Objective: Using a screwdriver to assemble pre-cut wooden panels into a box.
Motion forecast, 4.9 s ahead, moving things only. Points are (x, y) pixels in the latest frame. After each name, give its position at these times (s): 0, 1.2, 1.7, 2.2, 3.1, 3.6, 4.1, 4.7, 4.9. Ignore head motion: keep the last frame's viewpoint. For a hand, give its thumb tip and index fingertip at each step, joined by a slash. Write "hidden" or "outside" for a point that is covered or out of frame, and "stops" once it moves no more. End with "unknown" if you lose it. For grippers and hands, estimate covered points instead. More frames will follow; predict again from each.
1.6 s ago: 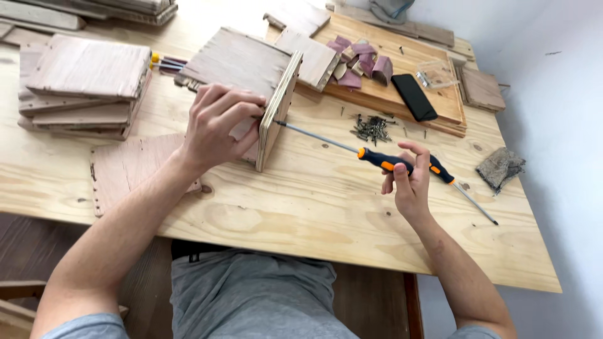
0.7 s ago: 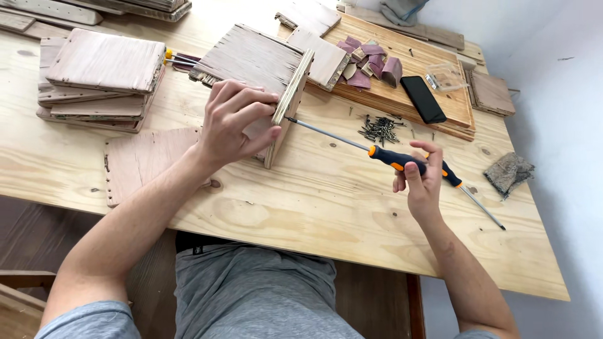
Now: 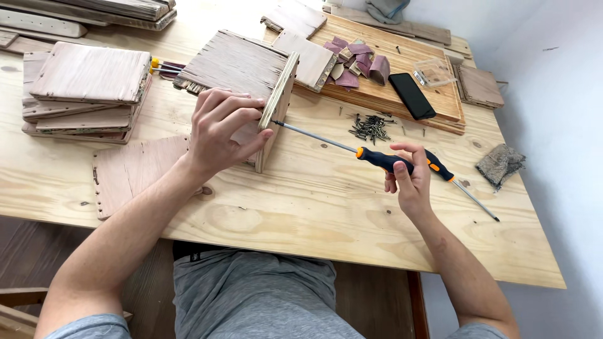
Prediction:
right hand: (399, 163)/(395, 149) (396, 168)/(409, 146) (397, 164)/(402, 141) (397, 170)/(411, 150) (393, 171)/(410, 148) (406, 166)/(400, 148) (388, 171)/(404, 153) (393, 172)/(414, 151) (406, 166)/(408, 148)

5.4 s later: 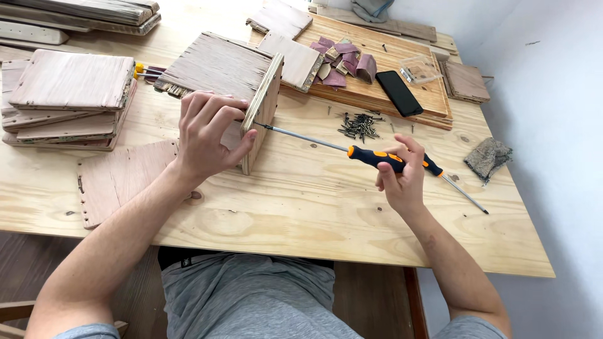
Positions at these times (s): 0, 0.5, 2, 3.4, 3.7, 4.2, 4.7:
long screwdriver with navy and orange handle: (351, 152) (353, 148) (337, 169) (343, 137) (344, 142) (343, 137) (343, 137)
left hand: (255, 129)/(242, 121) (256, 129)/(241, 121) (328, 148)/(338, 143) (255, 121)/(259, 104) (255, 125)/(257, 104) (257, 125)/(262, 92) (257, 124)/(261, 91)
right hand: (383, 168)/(399, 140) (375, 170)/(395, 148) (356, 179)/(353, 162) (368, 149)/(376, 129) (367, 156)/(368, 140) (368, 152)/(375, 132) (373, 146)/(372, 136)

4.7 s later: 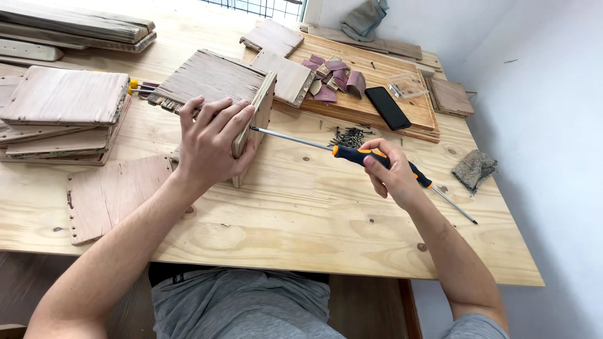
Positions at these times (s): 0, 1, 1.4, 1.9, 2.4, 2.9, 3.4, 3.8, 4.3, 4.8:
left hand: (252, 139)/(255, 107) (252, 139)/(257, 106) (250, 139)/(255, 106) (249, 140)/(255, 107) (250, 138)/(255, 107) (249, 139)/(255, 108) (251, 133)/(255, 111) (250, 131)/(258, 125) stops
right hand: (364, 160)/(363, 149) (378, 160)/(379, 144) (378, 157)/(376, 149) (375, 172)/(385, 137) (373, 161)/(390, 139) (380, 156)/(380, 136) (384, 158)/(380, 135) (377, 161)/(392, 136) (381, 155)/(387, 136) (383, 151)/(388, 134)

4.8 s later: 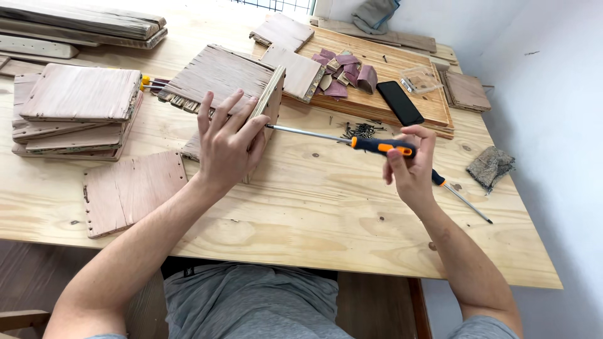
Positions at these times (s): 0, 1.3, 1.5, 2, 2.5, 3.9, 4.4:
long screwdriver with navy and orange handle: (354, 142) (356, 145) (356, 143) (338, 156) (326, 179) (332, 174) (340, 163)
partly assembled plywood box: (227, 106) (228, 106) (226, 105) (228, 107) (226, 109) (232, 84) (229, 93)
left hand: (261, 128)/(268, 120) (260, 130)/(267, 123) (260, 129)/(266, 122) (263, 127)/(271, 127) (344, 146)/(350, 148) (236, 29)/(208, 23) (195, 64)/(194, 62)
right hand: (395, 149)/(400, 131) (387, 151)/(395, 131) (378, 157)/(401, 131) (359, 162)/(360, 146) (344, 201)/(344, 185) (343, 189)/(342, 181) (352, 176)/(350, 166)

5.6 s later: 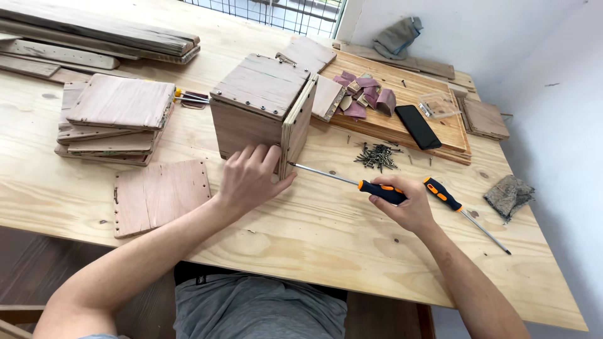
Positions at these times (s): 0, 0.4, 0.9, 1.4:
long screwdriver with navy and orange handle: (360, 186) (362, 183) (353, 200) (349, 208)
left hand: (293, 170)/(274, 155) (286, 166)/(274, 156) (283, 164)/(286, 164) (354, 165)/(363, 161)
right hand: (371, 195)/(373, 179) (373, 195)/(375, 179) (368, 208)/(365, 194) (369, 220)/(363, 205)

